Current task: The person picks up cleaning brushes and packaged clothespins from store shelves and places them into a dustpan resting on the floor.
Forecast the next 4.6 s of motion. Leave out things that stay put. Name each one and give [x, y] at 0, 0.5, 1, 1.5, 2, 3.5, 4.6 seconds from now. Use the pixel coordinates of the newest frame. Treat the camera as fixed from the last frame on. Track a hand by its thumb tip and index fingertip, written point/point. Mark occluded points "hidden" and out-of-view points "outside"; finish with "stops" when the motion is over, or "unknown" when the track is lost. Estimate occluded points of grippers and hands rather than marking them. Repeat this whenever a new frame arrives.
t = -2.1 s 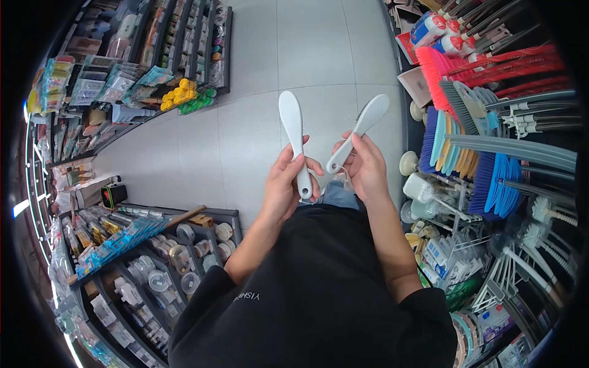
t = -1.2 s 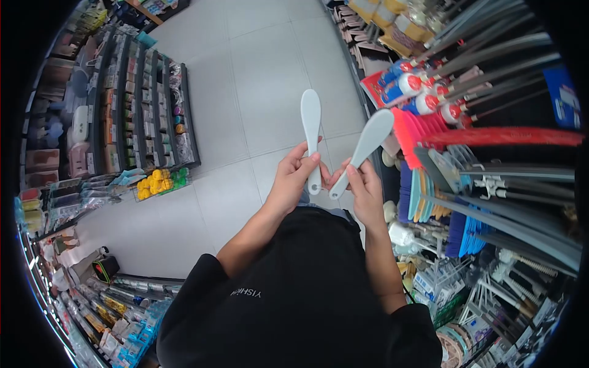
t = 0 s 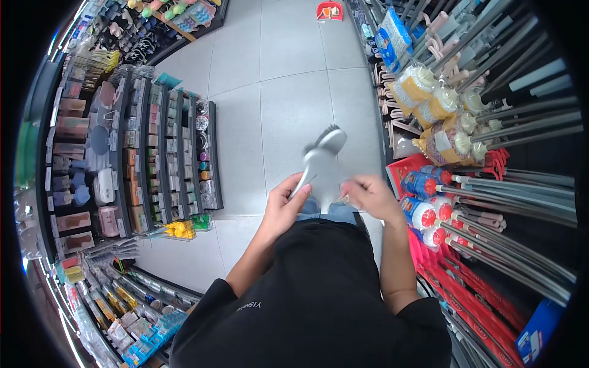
white cleaning brush with grey bristles: [313, 162] [292, 65] [251, 26] [235, 0] outside outside [325, 7]
white cleaning brush with grey bristles: [331, 177] [336, 60] [265, 11] outside outside outside [327, 6]
left hand: [307, 184]/[311, 177] [275, 78]/[285, 78] [246, 33]/[246, 28] [228, 4]/[239, 6] outside outside outside
right hand: [348, 182]/[345, 194] [337, 69]/[331, 72] [266, 23]/[266, 25] outside outside outside [323, 8]/[324, 8]

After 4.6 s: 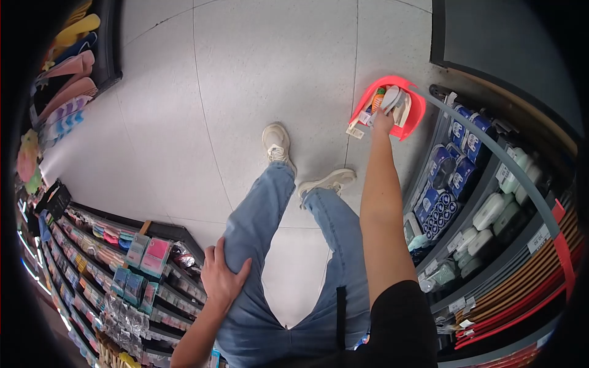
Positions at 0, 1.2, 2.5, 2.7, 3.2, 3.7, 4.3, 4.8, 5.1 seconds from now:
left hand: [248, 262]/[221, 240] [275, 344]/[274, 327] [258, 328]/[266, 321] [252, 339]/[257, 332] [293, 357]/[294, 352] [318, 345]/[317, 341] [327, 349]/[328, 347] [317, 352]/[318, 350] [314, 349]/[315, 347]
right hand: [381, 106]/[382, 105] [392, 325]/[396, 318] [269, 347]/[270, 342] [249, 332]/[248, 328] [246, 335]/[245, 332] [249, 331]/[248, 328] [263, 332]/[262, 331] [267, 339]/[267, 338] [275, 343]/[275, 341]

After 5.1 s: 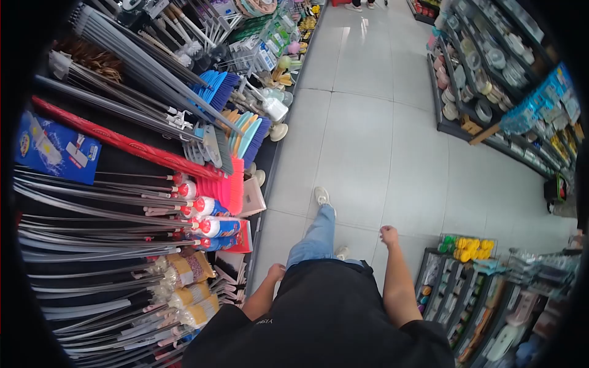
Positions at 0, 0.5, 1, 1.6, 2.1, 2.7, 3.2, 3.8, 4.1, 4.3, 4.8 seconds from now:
left hand: [284, 271]/[284, 266] [271, 191]/[273, 191] [298, 118]/[303, 117] [308, 104]/[307, 107] [322, 75]/[320, 79] [306, 23]/[309, 24] unknown
right hand: [381, 229]/[381, 229] [395, 191]/[395, 192] [387, 146]/[388, 148] [393, 90]/[393, 91] [388, 74]/[388, 76] [375, 40]/[375, 41] [352, 21]/[353, 23] [333, 10]/[333, 12] [332, 12]/[332, 14] [330, 12]/[330, 13] [348, 11]/[348, 12]

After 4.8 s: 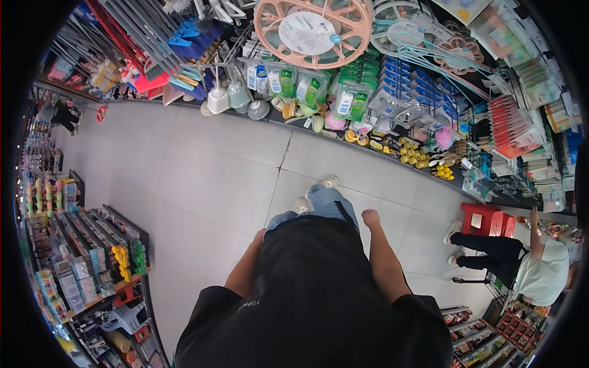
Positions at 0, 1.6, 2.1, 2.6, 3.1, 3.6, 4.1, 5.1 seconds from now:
left hand: [274, 234]/[270, 233] [289, 113]/[284, 122] unknown
right hand: [363, 215]/[364, 215] [369, 179]/[369, 182] unknown

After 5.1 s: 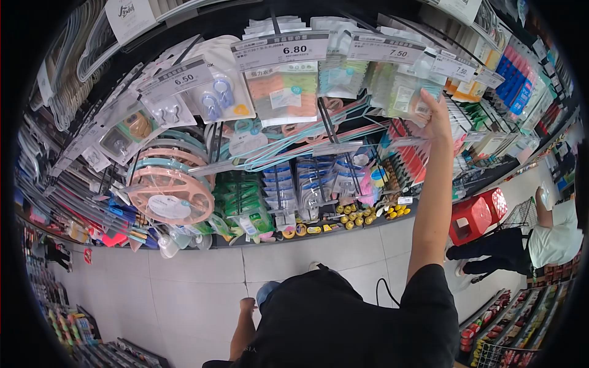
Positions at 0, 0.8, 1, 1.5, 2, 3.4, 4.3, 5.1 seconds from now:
packs of pastel clothespins: [410, 90] [431, 109] [435, 112] [366, 197] [309, 233] [294, 243] [270, 269] [250, 276]
left hand: [254, 300]/[256, 302] [259, 289]/[259, 287] [261, 282]/[260, 279] [292, 266]/[294, 256] [279, 251]/[280, 240] [287, 256]/[275, 239] [247, 263]/[270, 251] [236, 282]/[241, 274]
right hand: [425, 90]/[421, 81] [446, 117]/[443, 106] [448, 124]/[445, 110] [386, 214]/[381, 180] [327, 237]/[327, 226] [300, 242]/[305, 214] [302, 260]/[300, 261] [255, 283]/[248, 254]

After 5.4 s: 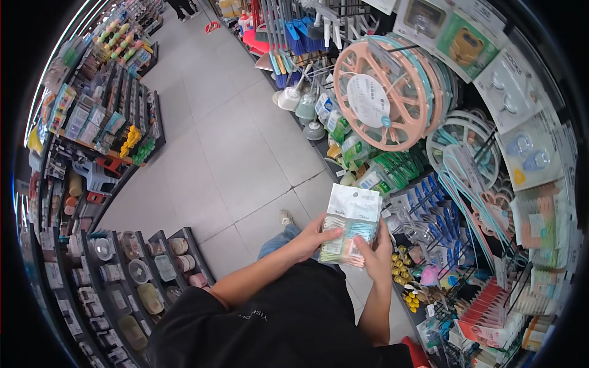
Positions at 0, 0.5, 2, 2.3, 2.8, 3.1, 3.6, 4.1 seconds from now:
packs of pastel clothespins: [350, 226] [296, 188] [186, 95] [187, 144] [183, 133] [176, 73] [180, 69] [180, 68]
left hand: [341, 229]/[343, 218] [286, 187]/[302, 184] [186, 96]/[181, 98] [188, 143]/[182, 148] [185, 130]/[184, 137] [175, 73]/[171, 76] [180, 68]/[176, 72] [182, 64]/[179, 71]
right hand: [356, 238]/[374, 214] [301, 198]/[326, 177] [286, 135]/[289, 138] [268, 102]/[269, 105] [247, 76]/[249, 79] [231, 53]/[233, 56] [241, 49]/[241, 51] [223, 30]/[225, 31]

